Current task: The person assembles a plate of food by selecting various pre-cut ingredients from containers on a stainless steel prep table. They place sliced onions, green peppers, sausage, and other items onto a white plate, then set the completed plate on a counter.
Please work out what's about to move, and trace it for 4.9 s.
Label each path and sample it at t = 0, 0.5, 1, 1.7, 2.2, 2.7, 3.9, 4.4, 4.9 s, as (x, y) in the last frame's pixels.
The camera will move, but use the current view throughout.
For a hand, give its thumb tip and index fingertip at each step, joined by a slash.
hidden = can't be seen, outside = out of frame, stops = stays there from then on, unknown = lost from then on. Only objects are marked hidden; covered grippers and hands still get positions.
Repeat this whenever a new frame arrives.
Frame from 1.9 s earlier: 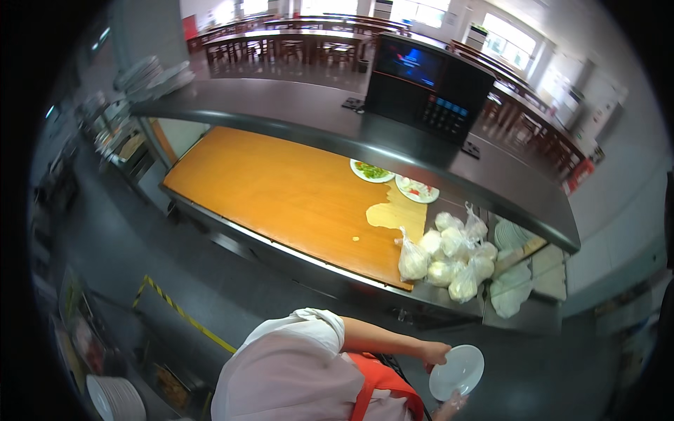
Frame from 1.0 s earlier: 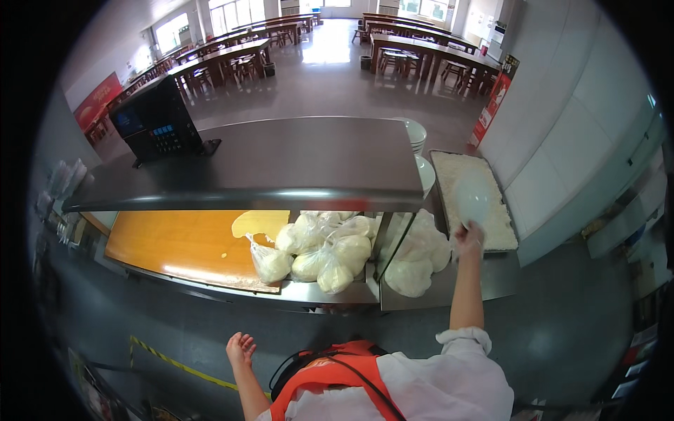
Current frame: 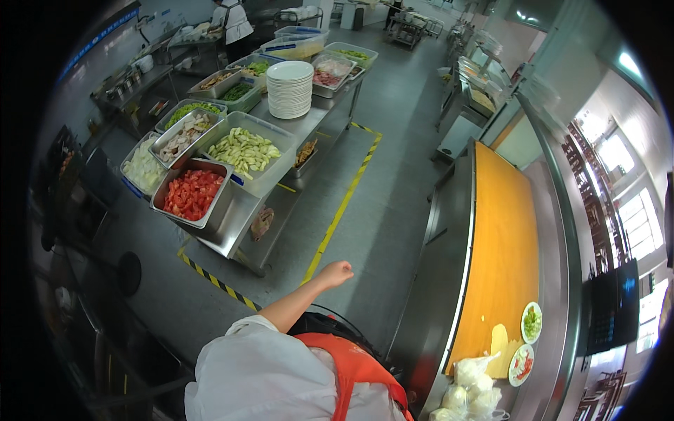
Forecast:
stack of white plates: (290, 93) (290, 93) (290, 93) (290, 93) (290, 93) (283, 99) (285, 123) (277, 122) (252, 119)
white plate: (290, 71) (290, 71) (290, 71) (290, 71) (290, 71) (285, 79) (284, 100) (275, 98) (255, 88)
left hand: (352, 276)/(350, 271) (329, 229)/(328, 228) (302, 162)/(300, 163) (297, 108)/(294, 110) (271, 100)/(265, 106) (260, 108)/(256, 115) unknown
right hand: (414, 363)/(412, 363) (405, 325)/(403, 328) (404, 207)/(406, 206) (385, 147)/(385, 150) (343, 71)/(341, 74) (329, 65)/(326, 66) (284, 103)/(282, 112) (279, 104)/(276, 112) (264, 109)/(258, 119)

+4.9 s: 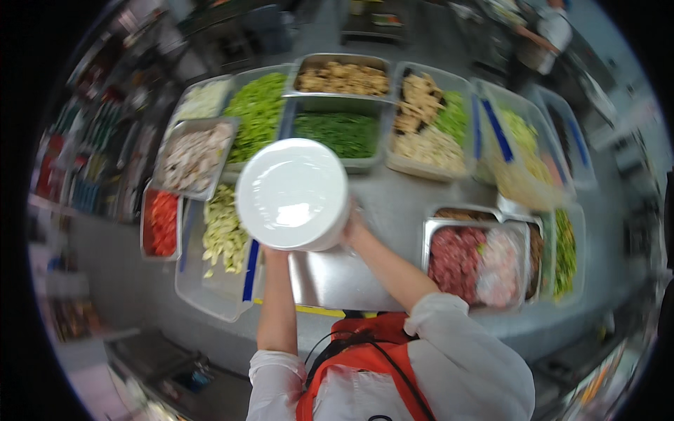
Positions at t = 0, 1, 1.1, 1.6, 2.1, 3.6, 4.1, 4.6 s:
steel pan of sliced sausage: (476, 264) (469, 262) (465, 260) (429, 210) (412, 178) (391, 245) (422, 281) (436, 271)
left hand: (259, 218)/(271, 202) (410, 268)/(403, 259) (401, 265)/(393, 257) (382, 236)/(380, 237) (380, 206)/(376, 212) (336, 286)/(340, 269) (362, 332)/(359, 316) (379, 303)/(379, 296)
right hand: (350, 197)/(329, 199) (509, 283)/(512, 281) (506, 281)/(508, 279) (424, 382)/(421, 384) (402, 420)/outside (456, 359)/(456, 357) (482, 286)/(452, 284) (503, 253)/(485, 257)

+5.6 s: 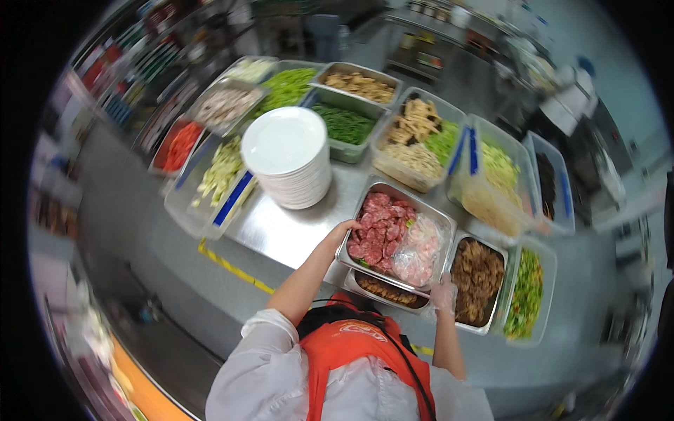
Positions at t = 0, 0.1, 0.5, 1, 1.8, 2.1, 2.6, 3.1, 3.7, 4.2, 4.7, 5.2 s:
white plate: (283, 140) (283, 140) (285, 139) (293, 139) (303, 142) (287, 136) (219, 104) (146, 187) (137, 185) (145, 164) (152, 147) (153, 152)
steel pan of sliced pork belly: (226, 106) (226, 106) (226, 106) (226, 106) (226, 106) (226, 106) (226, 106) (226, 106) (232, 108) (235, 124) (236, 133) (245, 136)
left hand: (360, 226)/(364, 232) (358, 221)/(360, 226) (270, 155)/(251, 155) (269, 151)/(255, 145) (270, 150)/(263, 149) (258, 135)/(254, 136) (199, 118)/(193, 124) (137, 213)/(144, 203) (127, 209)/(133, 202) (131, 184)/(138, 177) (137, 162)/(147, 157) (140, 164)/(149, 161)
right hand: (433, 281)/(442, 275) (432, 278)/(441, 272) (441, 277)/(449, 264) (427, 269)/(441, 260) (331, 202)/(337, 190) (332, 183)/(338, 174) (317, 157)/(323, 142) (222, 184)/(229, 175) (234, 129)/(240, 138) (239, 149)/(246, 153) (236, 161)/(245, 168) (243, 165)/(249, 171)

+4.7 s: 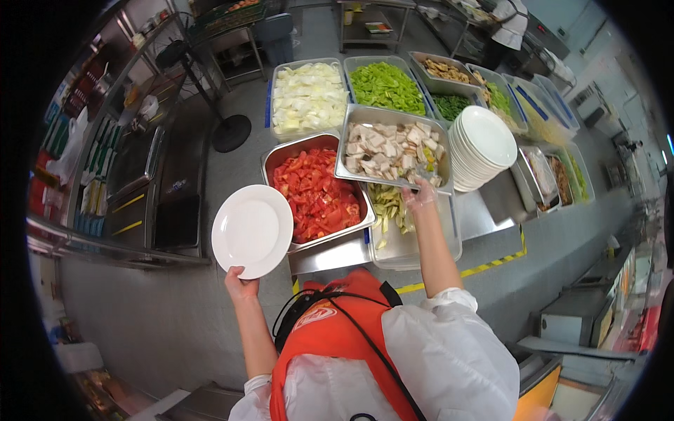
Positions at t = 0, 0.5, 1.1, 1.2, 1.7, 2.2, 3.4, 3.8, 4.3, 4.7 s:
white plate: (252, 232) (255, 236) (268, 224) (271, 226) (261, 238) (295, 227) (297, 224) (294, 225) stops
steel pan of sliced pork belly: (394, 149) (403, 149) (380, 150) (377, 144) (361, 130) stops
clear bin of sliced zucchini: (413, 223) (413, 223) (413, 223) (413, 223) (413, 223) (416, 214) (448, 218) (434, 216) (421, 207) (419, 202)
left hand: (240, 268)/(237, 251) (242, 267)/(241, 255) (249, 249)/(251, 238) (249, 252)/(253, 239) (243, 268)/(246, 254) (267, 249)/(273, 235) (269, 243)/(276, 229) (270, 247)/(275, 232) (270, 248)/(273, 233) (271, 253)/(274, 238)
right hand: (416, 177)/(414, 180) (425, 177)/(422, 180) (407, 180)/(406, 183) (400, 170)/(400, 170) (404, 161)/(413, 161) (450, 227)/(459, 214) (429, 245)/(430, 243) (466, 275)/(467, 272) (420, 264)/(416, 266) (410, 258)/(413, 257)

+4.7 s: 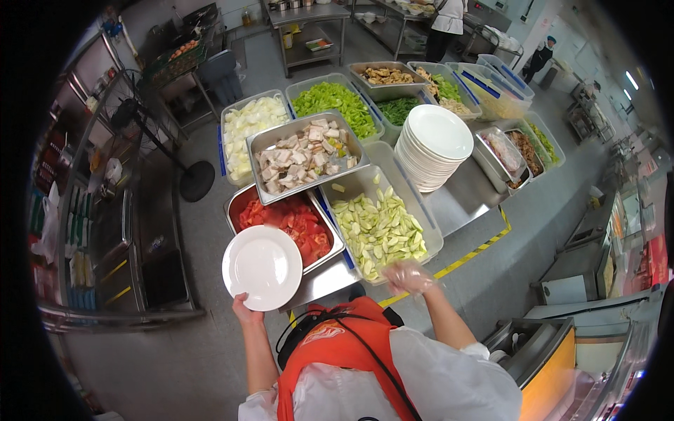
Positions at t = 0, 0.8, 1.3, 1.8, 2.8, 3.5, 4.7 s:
white plate: (262, 267) (245, 294) (238, 274) (237, 283) (192, 260) (200, 174) (270, 113)
steel pan of sliced pork belly: (306, 156) (326, 163) (351, 179) stops
clear bin of sliced zucchini: (378, 214) (386, 239) stops
handful of onion slices: hidden hidden hidden hidden hidden (281, 155) (265, 114)
left hand: (243, 294)/(245, 279) (233, 325)/(233, 311) (226, 305)/(227, 290) (227, 315)/(227, 300) (190, 293)/(192, 279) (184, 199)/(194, 191) (249, 119)/(259, 117)
right hand: (382, 273)/(386, 271) (348, 179)/(350, 179) (378, 197)/(377, 197) (371, 215)/(369, 221) (273, 171)/(280, 149) (280, 157)/(283, 142) (258, 159)/(269, 158)

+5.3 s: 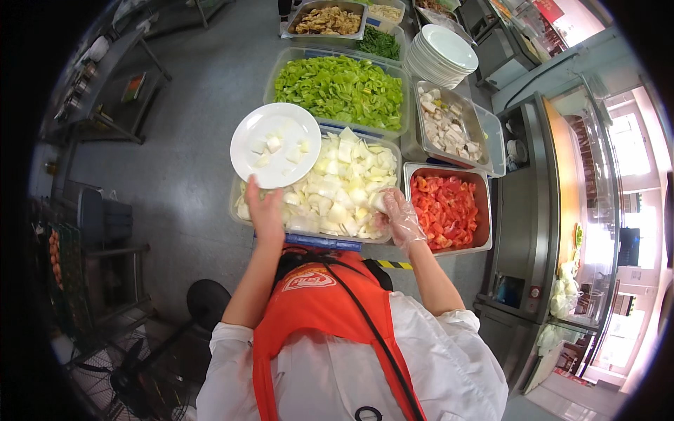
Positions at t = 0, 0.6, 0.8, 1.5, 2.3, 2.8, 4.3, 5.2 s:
layered onion chunk: (380, 202) (361, 197) (359, 200) (363, 199) (366, 195) (364, 190) (360, 182) (369, 178)
left hand: (282, 189)/(269, 175) (355, 201)/(355, 186) (357, 201)/(356, 183) (364, 204)/(363, 202) (361, 191)/(357, 196) (361, 187)/(359, 183) (354, 168)/(359, 164) (362, 166)/(359, 163)
right hand: (384, 196)/(379, 196) (368, 206)/(365, 195) (363, 211)/(364, 195) (365, 209)/(367, 206) (370, 210)/(375, 204) (369, 201)/(371, 194) (373, 186)/(375, 178) (372, 186)/(374, 185)

